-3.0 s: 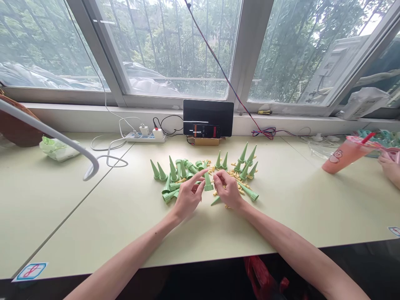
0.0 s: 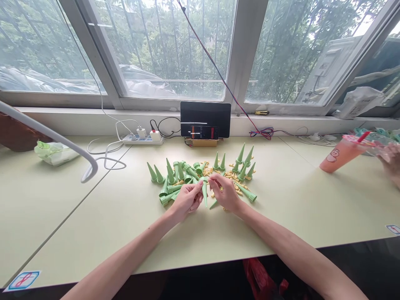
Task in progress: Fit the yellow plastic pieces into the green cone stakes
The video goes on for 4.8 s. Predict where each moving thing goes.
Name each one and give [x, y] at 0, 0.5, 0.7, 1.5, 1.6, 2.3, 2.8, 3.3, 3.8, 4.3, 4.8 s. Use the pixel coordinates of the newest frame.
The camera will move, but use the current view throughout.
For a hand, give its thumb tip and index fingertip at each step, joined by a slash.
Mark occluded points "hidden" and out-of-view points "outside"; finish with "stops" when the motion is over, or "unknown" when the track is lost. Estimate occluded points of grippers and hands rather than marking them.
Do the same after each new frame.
green cone stake: [205, 191] [208, 180] [207, 182] [204, 188] [204, 185] [209, 188] [208, 189] [207, 187] [205, 186] [204, 186] [203, 189]
left hand: [204, 180]/[202, 199] [209, 187]/[206, 183] [208, 187]/[205, 189] [205, 181]/[201, 184] [205, 182]/[201, 178] [211, 193]/[210, 186] [210, 191]/[209, 186] [208, 186]/[206, 186] [205, 185]/[205, 184] [203, 183]/[204, 182] [201, 180]/[202, 184]

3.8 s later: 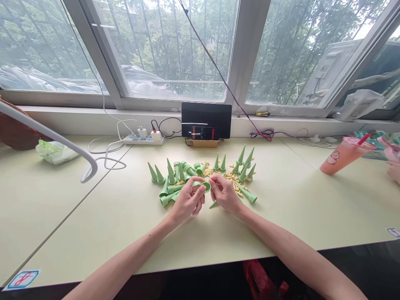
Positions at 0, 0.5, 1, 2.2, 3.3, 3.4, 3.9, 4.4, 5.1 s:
green cone stake: [206, 187] [205, 186] [203, 189] [202, 196] [208, 192] [208, 192] [210, 191] [212, 188] [211, 183]
left hand: [205, 185]/[206, 185] [203, 183]/[205, 183] [201, 181]/[203, 184] [200, 176]/[198, 189] [204, 183]/[202, 184] [203, 183]/[202, 182] [205, 185]/[210, 180] [207, 186]/[208, 184] [207, 187]/[205, 191]

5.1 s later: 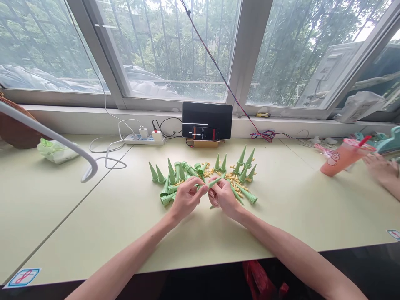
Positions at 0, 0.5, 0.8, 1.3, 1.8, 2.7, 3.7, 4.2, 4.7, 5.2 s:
green cone stake: [212, 183] [204, 184] [204, 186] [204, 189] [205, 189] [210, 185] [207, 196] stops
left hand: [208, 187]/[205, 191] [207, 186]/[195, 202] [207, 184]/[200, 203] [206, 179]/[206, 202] [205, 181]/[202, 202] [209, 190]/[208, 182] [208, 186]/[205, 184] [207, 184]/[202, 188] stops

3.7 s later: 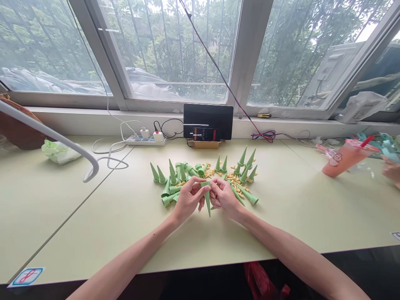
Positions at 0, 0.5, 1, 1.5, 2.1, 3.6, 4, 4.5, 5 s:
green cone stake: [208, 197] [209, 196] [209, 196] [209, 196] [211, 196] [207, 186] [205, 186] [206, 192] [210, 186]
left hand: [209, 187]/[206, 185] [208, 185]/[203, 188] [209, 185]/[204, 189] [209, 185]/[203, 190] [207, 183]/[203, 195] [210, 188]/[204, 196] [209, 185]/[205, 196] [208, 184]/[207, 195] [206, 182]/[203, 191]

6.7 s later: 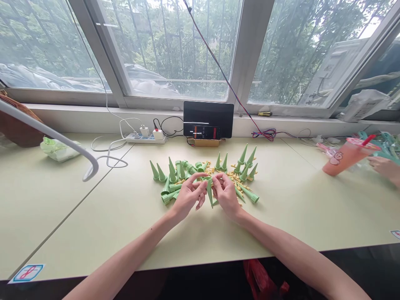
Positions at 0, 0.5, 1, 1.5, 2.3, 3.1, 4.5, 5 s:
green cone stake: [209, 191] [211, 192] [209, 192] [206, 191] [204, 189] [202, 189] [205, 177] [205, 177]
left hand: [208, 181]/[209, 177] [207, 180]/[205, 185] [207, 179]/[203, 185] [207, 178]/[203, 192] [209, 181]/[201, 200] [210, 186]/[201, 201] [209, 182]/[205, 194] [209, 182]/[208, 194]
right hand: [212, 178]/[214, 183] [212, 178]/[214, 184] [212, 180]/[212, 184] [210, 182]/[212, 186] [209, 183]/[211, 187] [208, 190]/[205, 191] [207, 187]/[210, 188] [207, 188]/[209, 189]

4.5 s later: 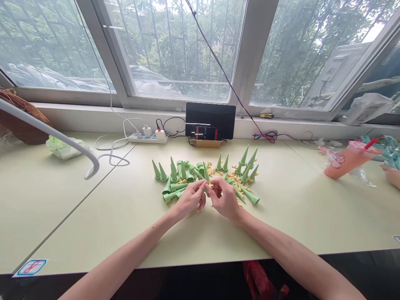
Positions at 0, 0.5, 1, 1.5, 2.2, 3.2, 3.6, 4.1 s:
green cone stake: [206, 178] [206, 177] [206, 177] [207, 177] [208, 177] [205, 180] [203, 188] [203, 191]
left hand: [210, 182]/[206, 194] [210, 182]/[208, 195] [210, 182]/[209, 194] [209, 180]/[206, 192] [208, 180]/[206, 189] [209, 185]/[206, 184] [207, 190]/[209, 185] [211, 189]/[207, 191]
right hand: [208, 188]/[211, 188] [208, 188]/[210, 189] [208, 187]/[210, 188] [211, 183]/[213, 184] [214, 178]/[213, 184] [217, 175]/[217, 185] stops

